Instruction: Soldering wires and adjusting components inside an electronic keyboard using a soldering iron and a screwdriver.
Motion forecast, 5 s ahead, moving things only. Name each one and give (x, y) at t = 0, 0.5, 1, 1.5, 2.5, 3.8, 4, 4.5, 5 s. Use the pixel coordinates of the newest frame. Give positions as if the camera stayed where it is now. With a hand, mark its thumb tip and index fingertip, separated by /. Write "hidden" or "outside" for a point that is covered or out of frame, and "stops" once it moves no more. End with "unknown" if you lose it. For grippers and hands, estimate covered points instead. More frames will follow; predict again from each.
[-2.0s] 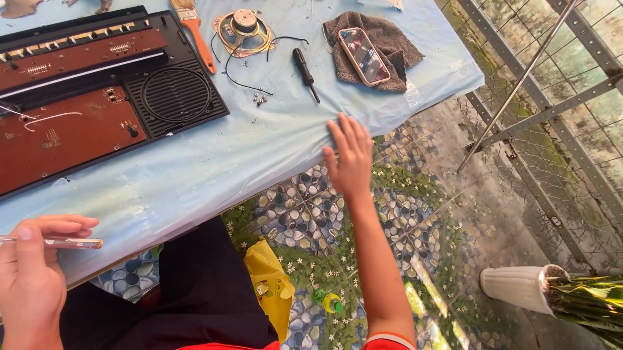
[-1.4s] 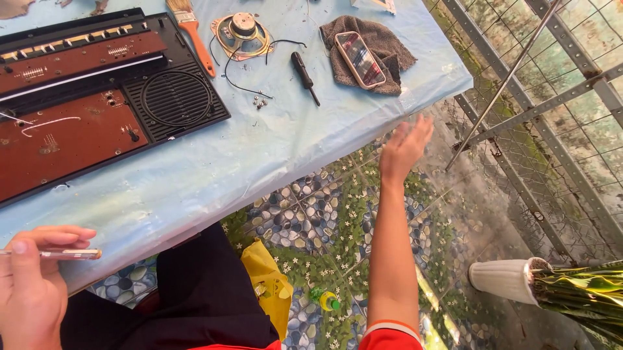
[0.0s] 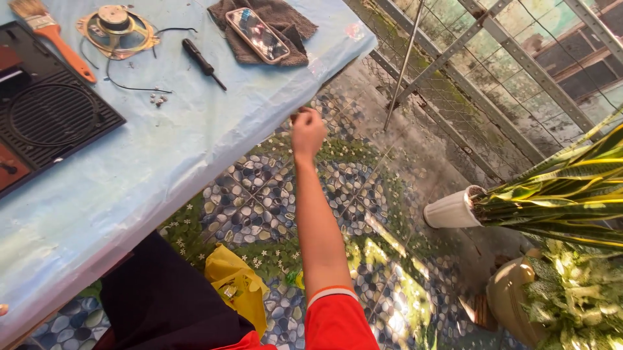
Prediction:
right hand: (304, 116)/(301, 115) (227, 116)/(249, 132) (140, 173)/(168, 182) (119, 235)/(123, 205) outside outside outside outside outside

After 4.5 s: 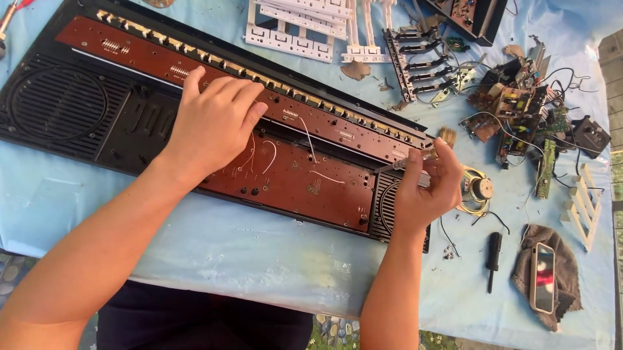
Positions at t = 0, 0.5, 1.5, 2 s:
clear-handled tester screwdriver: (404, 162) (387, 164) (393, 166) (397, 158)
left hand: (265, 105)/(261, 89) (255, 98)/(251, 92) (256, 94)/(249, 102) (243, 96)/(241, 98)
right hand: (415, 148)/(436, 141) (407, 146)/(427, 137) (397, 152)/(411, 145) (396, 155)/(407, 143)

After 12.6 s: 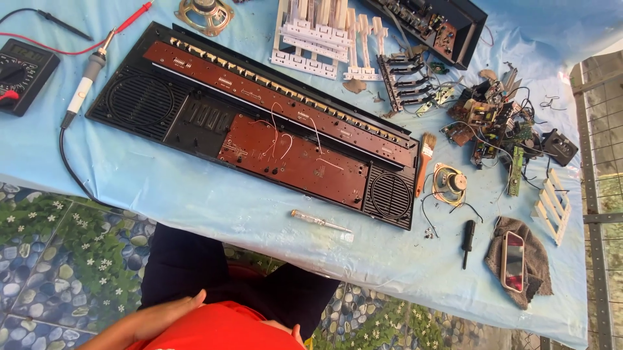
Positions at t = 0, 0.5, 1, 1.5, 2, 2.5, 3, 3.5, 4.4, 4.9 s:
clear-handled tester screwdriver: (319, 222) (319, 222) (319, 222) (319, 222) (319, 222) (319, 222) (319, 222) (319, 222) (319, 222) (348, 156)
orange-handled paintbrush: (424, 164) (424, 164) (424, 164) (424, 164) (427, 160) (435, 151) (377, 129) (387, 194) (419, 200) (419, 200)
left hand: (201, 289)/(208, 312) (194, 312)/(216, 300) (189, 301)/(209, 290) (201, 300)/(212, 290) (225, 109)/(229, 116) (294, 105)/(289, 96) (255, 106)/(269, 99) (256, 106)/(271, 96) (253, 100)/(266, 96) (251, 120)/(249, 119)

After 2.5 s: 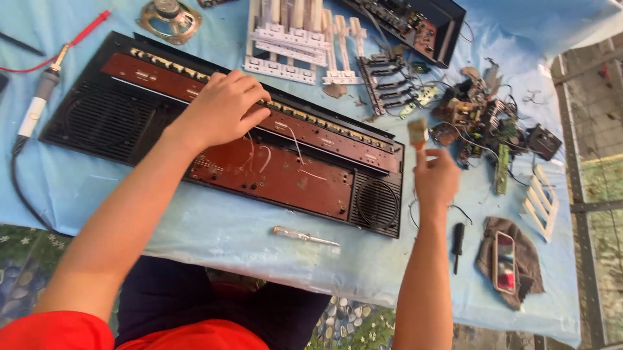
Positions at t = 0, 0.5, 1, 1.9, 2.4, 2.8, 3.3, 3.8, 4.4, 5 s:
clear-handled tester screwdriver: (304, 236) (304, 236) (304, 236) (304, 236) (329, 165) (331, 172) (339, 176) (341, 178) (343, 177) (316, 191)
orange-handled paintbrush: (421, 153) (360, 136) (373, 203) (409, 207) stops
thin red wire: (251, 149) (251, 149) (251, 149) (251, 149) (251, 149) (249, 143) (230, 144) (235, 143) (239, 143) (255, 157)
left hand: (269, 113)/(264, 103) (229, 115)/(245, 107) (230, 115)/(246, 104) (226, 110)/(241, 104) (224, 131)/(223, 130) (226, 135)/(219, 138) (211, 132)/(210, 136) (214, 134)/(209, 136) (211, 133)/(212, 137) (250, 150)/(244, 149)
right hand: (414, 156)/(421, 158) (376, 137)/(377, 135) (401, 209)/(397, 207) (310, 246)/(306, 233) (327, 169)/(356, 160) (337, 171)/(359, 156) (353, 175)/(371, 163) (357, 178)/(374, 166) (357, 175)/(372, 166) (320, 188)/(322, 180)

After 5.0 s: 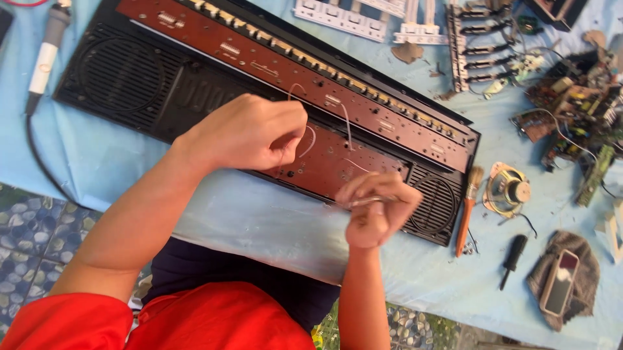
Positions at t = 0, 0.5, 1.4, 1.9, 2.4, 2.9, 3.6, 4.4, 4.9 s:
clear-handled tester screwdriver: (368, 201) (337, 194) (334, 192) (333, 192) (333, 194) (329, 193) (330, 192) (306, 142) (298, 127)
thin red wire: (298, 149) (323, 163) (317, 158) (320, 162) (318, 164) (316, 164) (314, 154) hidden hidden
left hand: (293, 140)/(286, 139) (319, 155)/(308, 161) (314, 150)/(306, 149) (316, 162)/(311, 157) (310, 164)/(316, 156) (314, 152)/(303, 154) (312, 146)/(303, 146) (249, 63)/(250, 65) (252, 58)/(250, 62)
right hand: (376, 201)/(379, 191) (327, 166)/(324, 175) (327, 162)/(326, 165) (325, 163)/(324, 167) (322, 165)/(321, 167) (322, 166)/(319, 167) (323, 161)/(321, 160) (281, 131)/(286, 134) (274, 115)/(286, 118)

